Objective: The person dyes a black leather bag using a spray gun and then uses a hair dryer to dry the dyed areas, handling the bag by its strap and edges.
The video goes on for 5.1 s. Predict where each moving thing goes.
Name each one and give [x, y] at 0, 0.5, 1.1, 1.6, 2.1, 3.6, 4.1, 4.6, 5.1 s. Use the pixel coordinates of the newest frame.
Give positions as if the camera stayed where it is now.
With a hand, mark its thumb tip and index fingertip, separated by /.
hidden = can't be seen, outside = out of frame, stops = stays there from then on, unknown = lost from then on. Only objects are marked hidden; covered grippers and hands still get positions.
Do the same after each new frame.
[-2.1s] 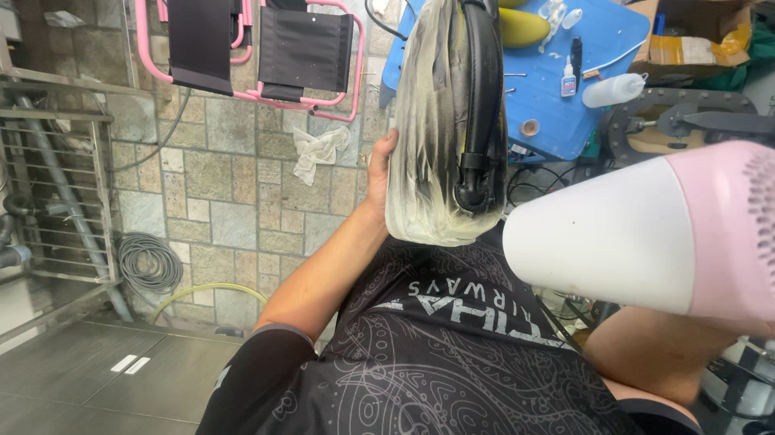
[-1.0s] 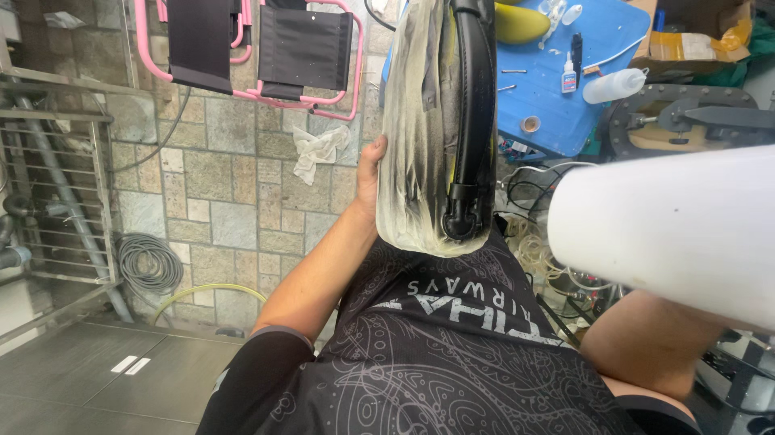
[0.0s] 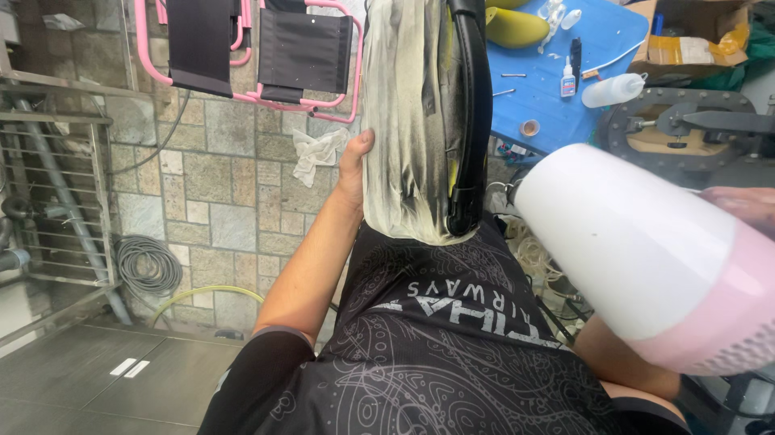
black leather bag with masking tape: [426, 111] [431, 140] [436, 142] [425, 134] [425, 172] [431, 133] [425, 109] [438, 125] [427, 117]
white and pink hair dryer: [654, 256] [708, 131] [664, 192] [634, 234] [684, 195] [643, 230] [582, 231] [668, 186] [620, 230]
left hand: [367, 135]/[411, 119] [366, 147]/[418, 118] [371, 145]/[420, 124] [362, 135]/[415, 129] [357, 146]/[404, 147] [368, 135]/[416, 130] [374, 117]/[420, 107] [379, 130]/[428, 121] [371, 121]/[415, 117]
right hand: [681, 201]/[706, 185] [714, 153]/[732, 138] [693, 159]/[710, 148] [680, 185]/[703, 174] [666, 184]/[695, 172] [618, 220]/[661, 206] [603, 217]/[650, 205] [614, 186]/[672, 186] [612, 199]/[668, 200]

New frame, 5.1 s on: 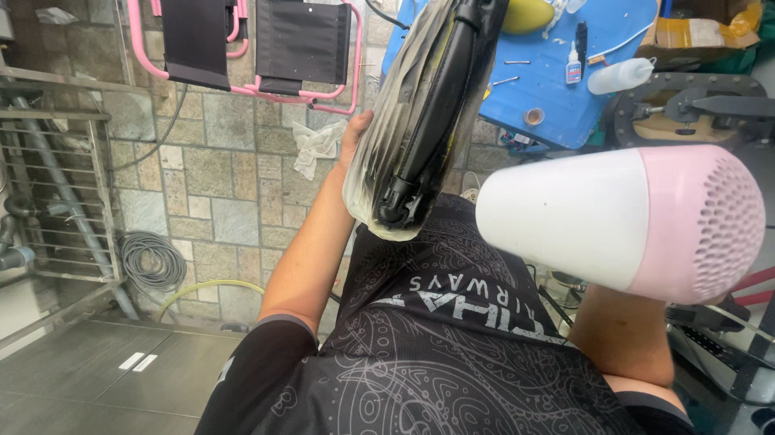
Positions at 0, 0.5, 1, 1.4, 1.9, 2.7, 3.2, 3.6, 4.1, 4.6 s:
black leather bag with masking tape: [425, 106] [413, 97] [411, 92] [414, 91] [422, 99] [423, 166] [424, 125] [403, 97] [368, 155] [330, 99]
white and pink hair dryer: [624, 220] [659, 216] [650, 214] [667, 209] [637, 209] [694, 153] [626, 217] [530, 182] [560, 10] [504, 55]
left hand: [367, 111]/[412, 107] [363, 103]/[405, 99] [364, 101]/[402, 94] [366, 101]/[404, 96] [371, 108]/[412, 102] [361, 143]/[400, 146] [365, 125]/[406, 125] [355, 117]/[395, 109] [320, 147]/[369, 140] [285, 89]/[342, 82]
right hand: [615, 188]/[674, 188] [612, 169]/[670, 162] [605, 186]/[659, 178] [608, 183]/[660, 174] [611, 196]/[665, 188] [631, 170]/[687, 155] [618, 192]/[671, 179] [558, 178]/[594, 162] [549, 63]/[579, 44] [493, 79]/[517, 66]

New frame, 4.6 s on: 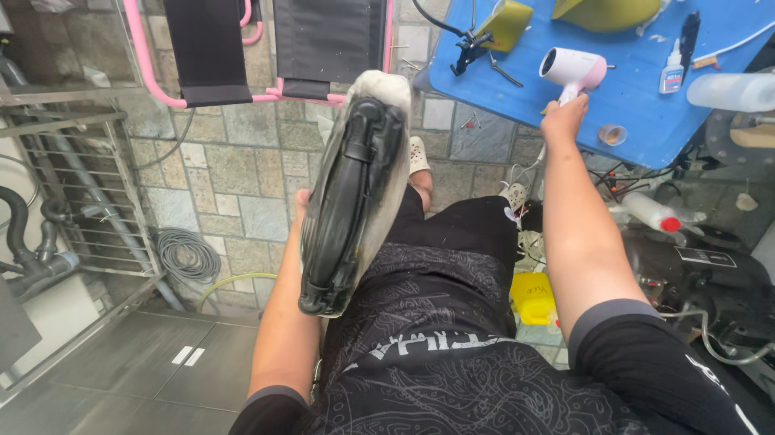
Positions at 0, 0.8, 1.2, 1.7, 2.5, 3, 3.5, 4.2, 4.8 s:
black leather bag with masking tape: [355, 193] [345, 139] [534, 84] [520, 119] [352, 62] [333, 83] [308, 73] stops
white and pink hair dryer: [574, 70] [560, 85] stops
left hand: [300, 197]/[369, 161] [309, 194]/[355, 161] [466, 173]/[550, 114] [424, 172]/[518, 186] [277, 86]/[334, 64] [254, 95]/[313, 77] [229, 85]/[273, 68] [233, 100]/[280, 84] [230, 104]/[279, 90]
right hand: [555, 93]/[588, 76] [566, 199]/[569, 182] outside outside outside outside outside outside outside

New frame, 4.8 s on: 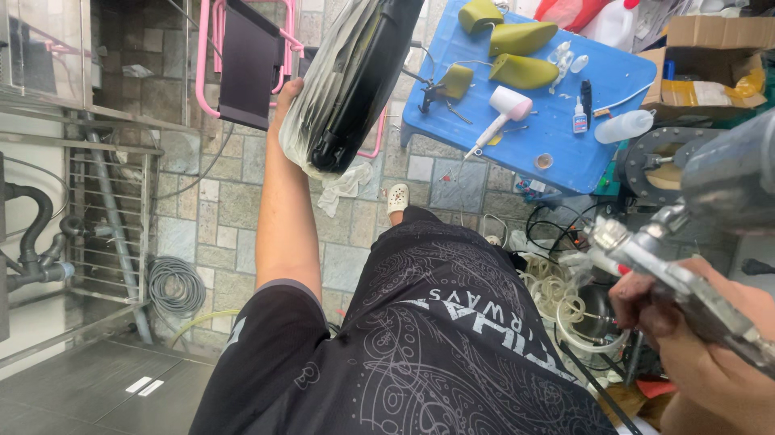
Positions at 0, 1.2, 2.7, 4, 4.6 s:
black leather bag with masking tape: [351, 73] [338, 74] [341, 74] [348, 81] [503, 102]
metal spray gun with paint cup: [666, 256] [731, 216] [594, 307] [567, 268] outside
left hand: [296, 80]/[327, 81] [292, 77]/[320, 77] [280, 78]/[314, 74] [284, 79]/[324, 74] [465, 114]/[501, 117]
right hand: [666, 301]/[636, 287] [696, 269]/[677, 260] [629, 346]/[596, 324] [580, 308]/[561, 272] outside

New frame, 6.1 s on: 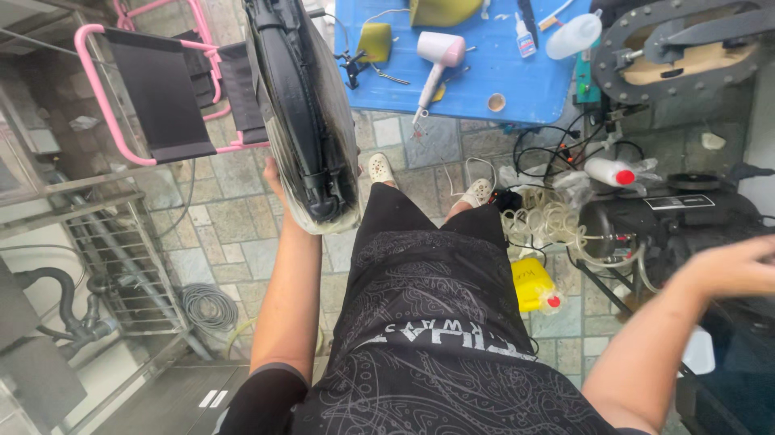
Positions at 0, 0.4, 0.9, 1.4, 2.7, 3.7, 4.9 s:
black leather bag with masking tape: [300, 106] [258, 87] [247, 93] [297, 91] [334, 86] [415, 113] [404, 154]
white and pink hair dryer: [441, 51] [441, 51] [470, 54] [503, 103] hidden [611, 316] [606, 259]
left hand: [267, 164]/[315, 130] [227, 141]/[261, 117] [211, 141]/[248, 118] [253, 138]/[292, 112] [282, 118]/[325, 106] [355, 127]/[397, 115] [346, 175]/[398, 160]
right hand: [769, 243]/outside [428, 96]/[451, 87] [470, 89]/[479, 89] [497, 156]/[515, 148] unknown

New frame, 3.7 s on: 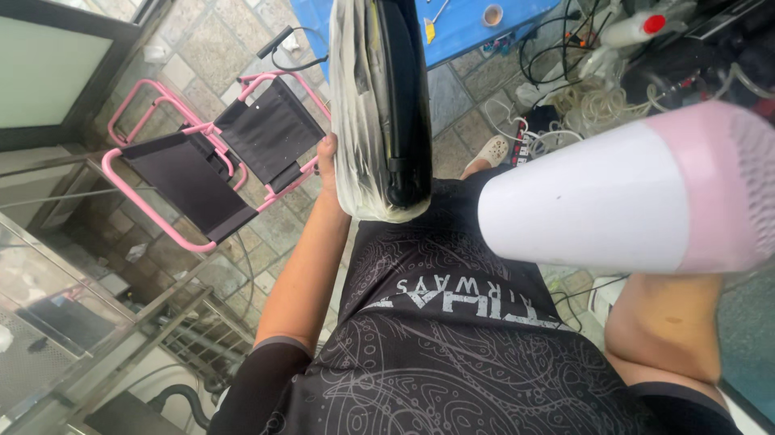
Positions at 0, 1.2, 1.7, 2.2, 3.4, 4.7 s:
black leather bag with masking tape: [380, 97] [386, 138] [388, 135] [395, 137] [351, 121] [365, 158]
white and pink hair dryer: [636, 193] [581, 130] [544, 146] [564, 180] [542, 120] [447, 22]
left hand: [330, 134]/[367, 107] [340, 180]/[386, 148] [344, 176]/[391, 148] [346, 178]/[396, 152] [315, 167]/[360, 128] [323, 200]/[374, 151]
right hand: [632, 147]/[703, 106] [562, 136]/[623, 106] [552, 167]/[600, 132] [571, 176]/[615, 152] [551, 116]/[584, 57] [493, 55]/[518, 14]

